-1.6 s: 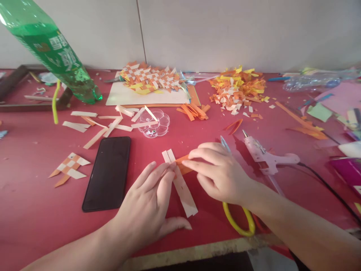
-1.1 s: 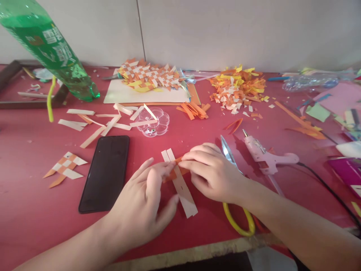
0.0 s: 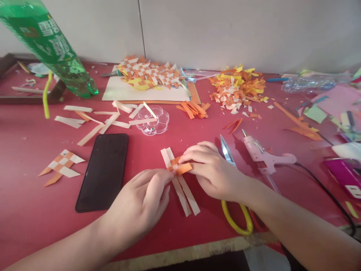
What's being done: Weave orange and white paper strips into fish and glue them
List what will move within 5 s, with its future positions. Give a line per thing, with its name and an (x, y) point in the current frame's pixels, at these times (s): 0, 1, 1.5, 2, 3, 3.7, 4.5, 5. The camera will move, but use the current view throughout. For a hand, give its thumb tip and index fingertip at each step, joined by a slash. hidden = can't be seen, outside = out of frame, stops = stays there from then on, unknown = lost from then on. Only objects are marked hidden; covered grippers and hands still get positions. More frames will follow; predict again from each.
left hand: (164, 187)/(174, 176) (162, 184)/(173, 174) (167, 187)/(175, 178) (170, 191)/(177, 175) (170, 188)/(177, 175) (170, 190)/(179, 172) (174, 196)/(179, 175) (175, 198)/(182, 173)
right hand: (197, 169)/(180, 172) (183, 173)/(179, 173) (182, 174)/(179, 174) (181, 174)/(179, 173) (185, 173)/(178, 172) (191, 163)/(194, 169) (199, 144)/(195, 145) (151, 119)/(150, 123)

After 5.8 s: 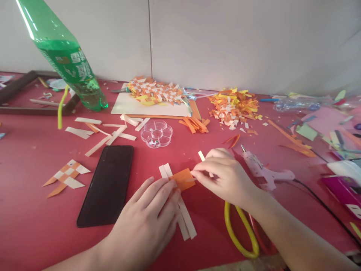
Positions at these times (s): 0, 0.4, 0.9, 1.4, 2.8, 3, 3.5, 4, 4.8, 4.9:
folded white paper strip: (203, 159) (203, 171) (202, 188) (202, 188) hidden hidden hidden hidden hidden hidden
left hand: (176, 210)/(182, 194) (176, 213)/(183, 195) (178, 218)/(183, 195) (176, 221)/(183, 195) (174, 221)/(181, 198) (173, 219)/(180, 197) (176, 223)/(182, 199) (174, 220)/(180, 201) stops
right hand: (196, 169)/(198, 176) (191, 179)/(206, 186) (193, 176)/(192, 177) (193, 174)/(195, 176) (190, 204)/(182, 189) (190, 202)/(185, 190) (184, 180)/(185, 186) (182, 191)/(177, 190) (189, 193)/(177, 189) (191, 193)/(176, 190)

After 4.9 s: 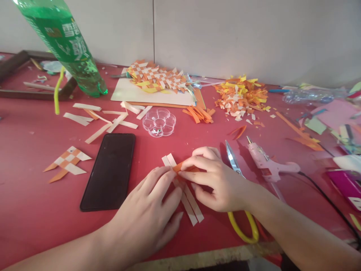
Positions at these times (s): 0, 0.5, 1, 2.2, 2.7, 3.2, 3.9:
folded white paper strip: hidden hidden (220, 171) (190, 187) stops
left hand: (178, 206)/(180, 189) (182, 211)/(184, 189) (180, 208)/(184, 183) (179, 208)/(192, 191) (180, 209)/(193, 189) (181, 210)/(191, 187) (182, 213)/(189, 187)
right hand: (194, 182)/(179, 179) (195, 182)/(180, 178) (217, 158)/(227, 164) (191, 170)/(183, 171) (191, 176)/(181, 172) (191, 172)/(179, 169) (189, 174)/(180, 171)

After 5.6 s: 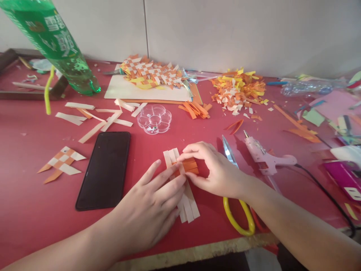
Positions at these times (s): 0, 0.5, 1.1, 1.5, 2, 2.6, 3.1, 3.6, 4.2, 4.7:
pink hot glue gun: (265, 157) (265, 157) (275, 143) (253, 151) (218, 163) (218, 163) (210, 164) (253, 154) (257, 155) (257, 155)
left hand: (179, 210)/(185, 186) (179, 209)/(183, 190) (180, 209)/(185, 188) (179, 211)/(185, 188) (179, 211)/(186, 186) (180, 210)/(186, 186) (179, 210)/(184, 189) (180, 211)/(185, 188) (179, 210)/(184, 189) (167, 196)/(181, 182)
right hand: (192, 169)/(184, 155) (241, 150)/(227, 130) (284, 158)/(275, 143) unknown

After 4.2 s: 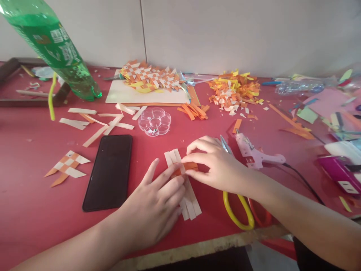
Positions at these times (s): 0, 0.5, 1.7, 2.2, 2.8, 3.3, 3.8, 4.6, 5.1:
left hand: (182, 208)/(186, 188) (170, 195)/(182, 181) (174, 200)/(182, 179) (183, 209)/(188, 186) (182, 209)/(189, 188) (184, 208)/(188, 177) (194, 221)/(186, 172) (171, 187)/(180, 188) (160, 164)/(157, 156)
right hand: (189, 166)/(183, 164) (187, 170)/(183, 166) (187, 168)/(183, 166) (188, 165)/(183, 166) (186, 161)/(182, 164) (192, 159)/(183, 164) (192, 159)/(183, 161) (192, 176)/(182, 175) (191, 180)/(181, 180)

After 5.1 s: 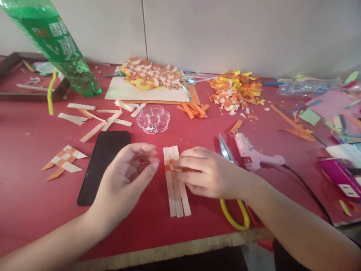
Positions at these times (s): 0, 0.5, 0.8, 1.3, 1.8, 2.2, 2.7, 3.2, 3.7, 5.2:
orange and white woven paper piece: (175, 174) (191, 148) (175, 163) (172, 174) (176, 166) (174, 174) (174, 176) (174, 176) (175, 178) (176, 191)
folded white paper strip: (182, 184) (203, 133) (189, 148) (187, 154) (185, 160) hidden hidden hidden hidden hidden
left hand: (156, 161)/(153, 153) (155, 164)/(155, 139) (171, 171)/(165, 165) (173, 178)/(168, 175) (159, 177)/(165, 183) (167, 170)/(161, 160) (170, 169)/(168, 165) (170, 170)/(167, 164) (168, 175)/(168, 169) (170, 181)/(169, 164)
right hand: (187, 178)/(177, 178) (198, 153)/(197, 151) (190, 173)/(184, 154) (186, 172)/(185, 174) (193, 170)/(193, 175) (186, 169)/(189, 163) (180, 176)/(181, 171) (180, 176)/(178, 173) (181, 175)/(175, 174) (189, 185)/(178, 178)

